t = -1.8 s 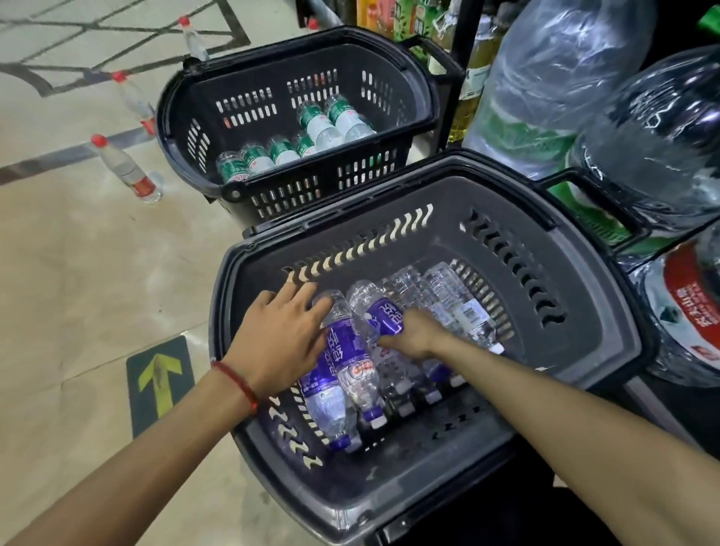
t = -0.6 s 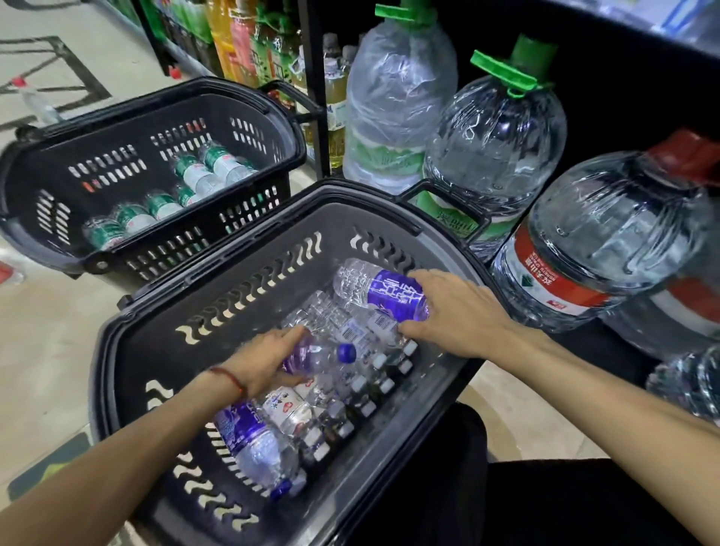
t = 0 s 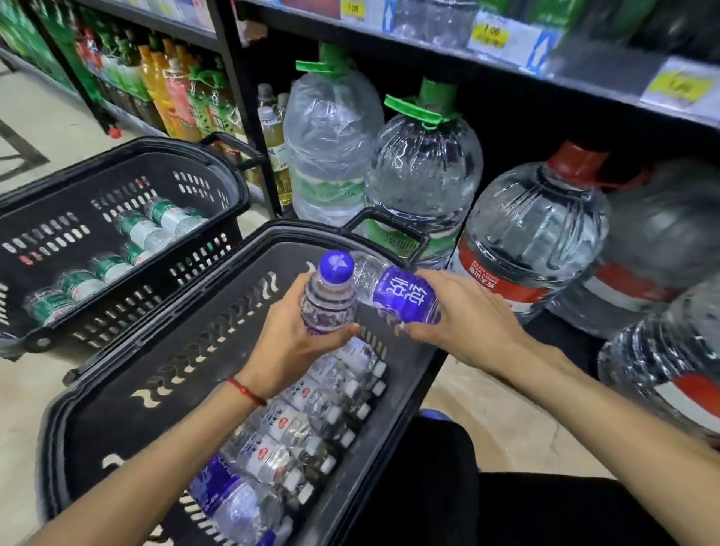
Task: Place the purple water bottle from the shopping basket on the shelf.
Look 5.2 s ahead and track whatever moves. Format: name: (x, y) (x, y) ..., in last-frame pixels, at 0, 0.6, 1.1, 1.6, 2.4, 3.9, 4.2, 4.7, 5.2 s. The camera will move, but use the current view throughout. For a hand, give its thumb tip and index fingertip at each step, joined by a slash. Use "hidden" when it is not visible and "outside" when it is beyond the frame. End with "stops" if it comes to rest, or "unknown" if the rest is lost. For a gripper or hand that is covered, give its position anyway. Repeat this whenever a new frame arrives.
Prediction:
purple-label water bottle: (396, 290) outside outside hidden outside hidden hidden hidden hidden
purple-label water bottle: (328, 298) (636, 264) outside outside outside outside outside outside outside
left hand: (364, 327)/(338, 285) (676, 317)/(653, 250) outside outside outside unknown
right hand: (400, 327)/(413, 281) outside outside unknown

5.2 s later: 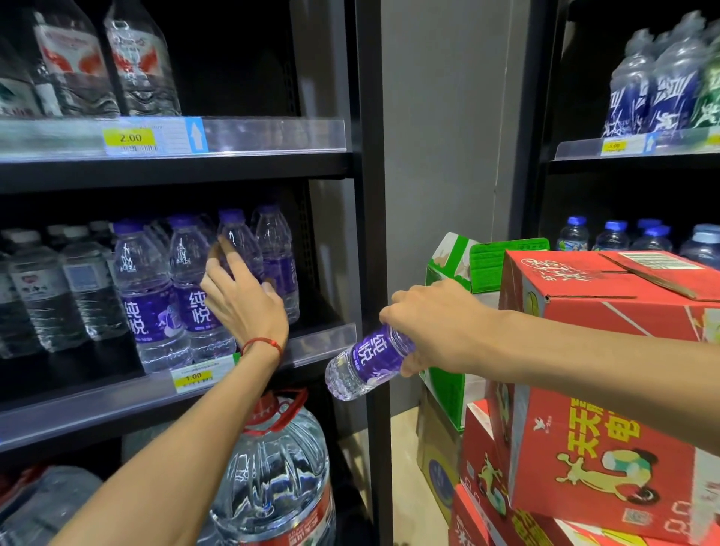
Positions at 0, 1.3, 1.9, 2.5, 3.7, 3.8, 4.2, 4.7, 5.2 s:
purple-label water bottle: (377, 356) (292, 324) (291, 267) (292, 274) (288, 268) stops
left hand: (264, 286)/(228, 253) (306, 362)/(293, 349) (290, 335)/(262, 287) (247, 370)/(230, 353) (130, 491)/(120, 471) outside/(56, 540) outside unknown
right hand: (393, 369)/(389, 321) (272, 339)/(304, 308) (270, 298)/(284, 262) (275, 284)/(288, 270) (204, 466)/(227, 439) (161, 523)/(190, 488) outside unknown

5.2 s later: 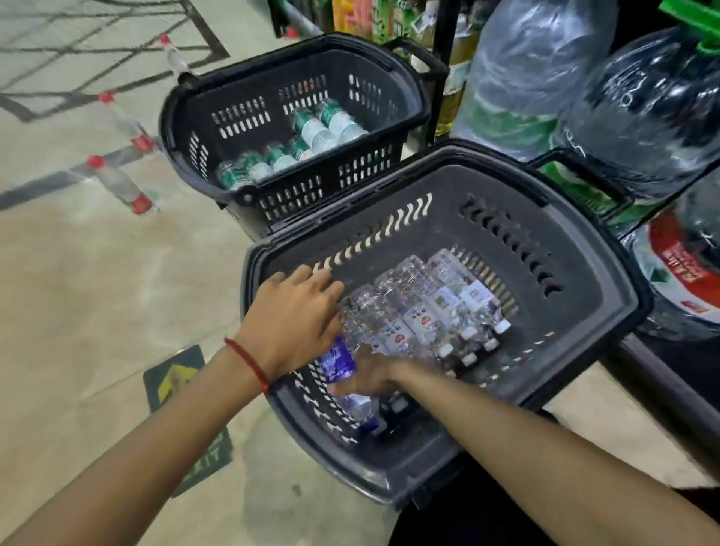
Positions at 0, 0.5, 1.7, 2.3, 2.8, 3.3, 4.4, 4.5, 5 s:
purple-label water bottle: (345, 375) (350, 331) outside hidden hidden hidden hidden hidden hidden
left hand: (340, 316)/(326, 304) (330, 318)/(328, 300) (690, 291)/(655, 246) outside unknown
right hand: (328, 386)/(354, 356) (350, 352)/(364, 334) (642, 243)/(695, 196) outside unknown

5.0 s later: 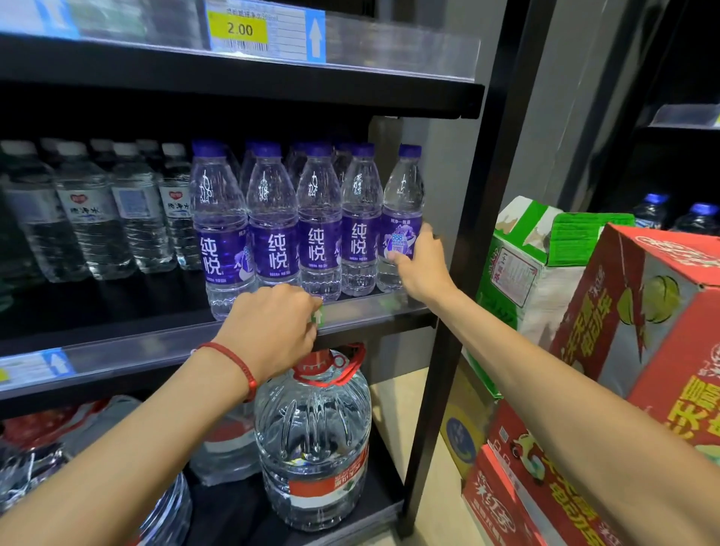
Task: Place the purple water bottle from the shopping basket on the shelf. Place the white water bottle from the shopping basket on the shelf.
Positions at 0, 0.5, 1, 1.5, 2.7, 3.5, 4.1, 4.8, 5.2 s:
left hand: (320, 308)/(319, 294) (324, 309)/(320, 298) (267, 365)/(249, 353) outside unknown
right hand: (389, 253)/(409, 227) (389, 256)/(407, 231) (331, 334)/(344, 320) outside outside outside outside outside outside

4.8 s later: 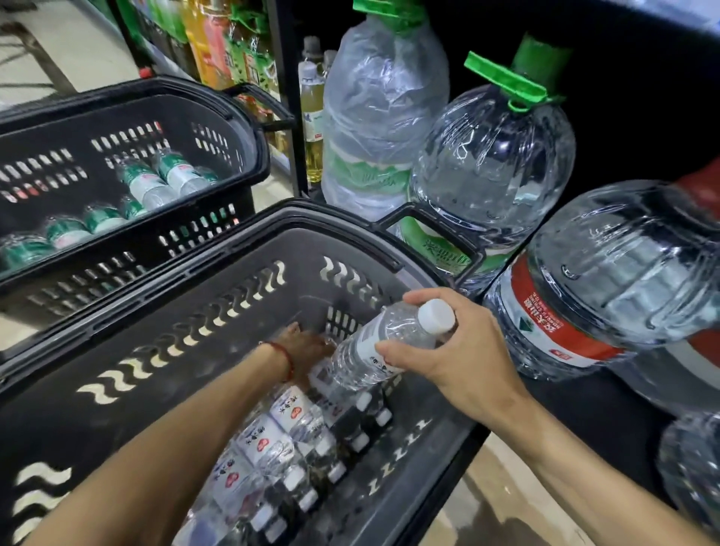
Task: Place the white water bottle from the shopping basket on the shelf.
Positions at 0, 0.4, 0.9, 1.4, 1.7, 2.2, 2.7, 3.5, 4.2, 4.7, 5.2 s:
white-label water bottle: (382, 347) (430, 344) (700, 421) hidden hidden hidden hidden hidden hidden hidden hidden
white-label water bottle: (330, 371) (333, 333) (351, 329) outside outside hidden outside outside outside outside outside
left hand: (315, 385)/(331, 347) (332, 353)/(330, 315) (392, 343)/(349, 285) outside/(701, 308) unknown
right hand: (377, 349)/(403, 307) (410, 312)/(429, 274) (556, 287)/(580, 255) outside unknown

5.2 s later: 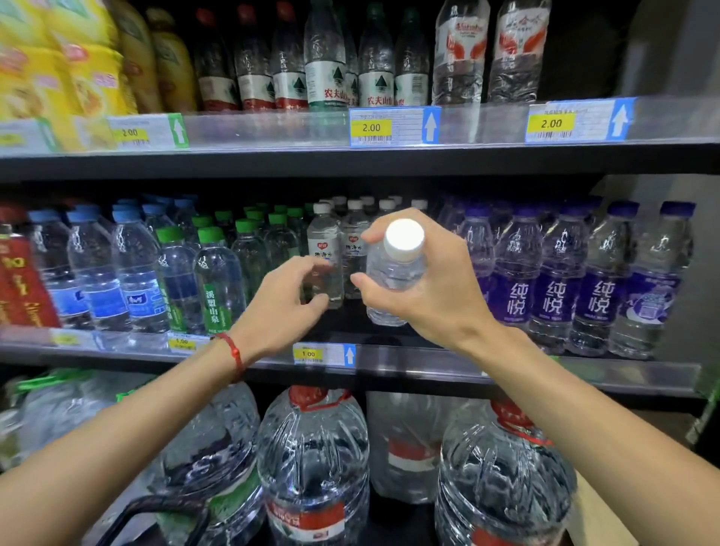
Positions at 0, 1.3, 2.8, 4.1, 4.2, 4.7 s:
white-label water bottle: (394, 274) (350, 255) (323, 291) hidden hidden hidden
left hand: (324, 295)/(332, 264) (285, 340)/(286, 325) outside outside outside outside
right hand: (358, 277)/(375, 243) (333, 253)/(357, 220) outside outside outside outside

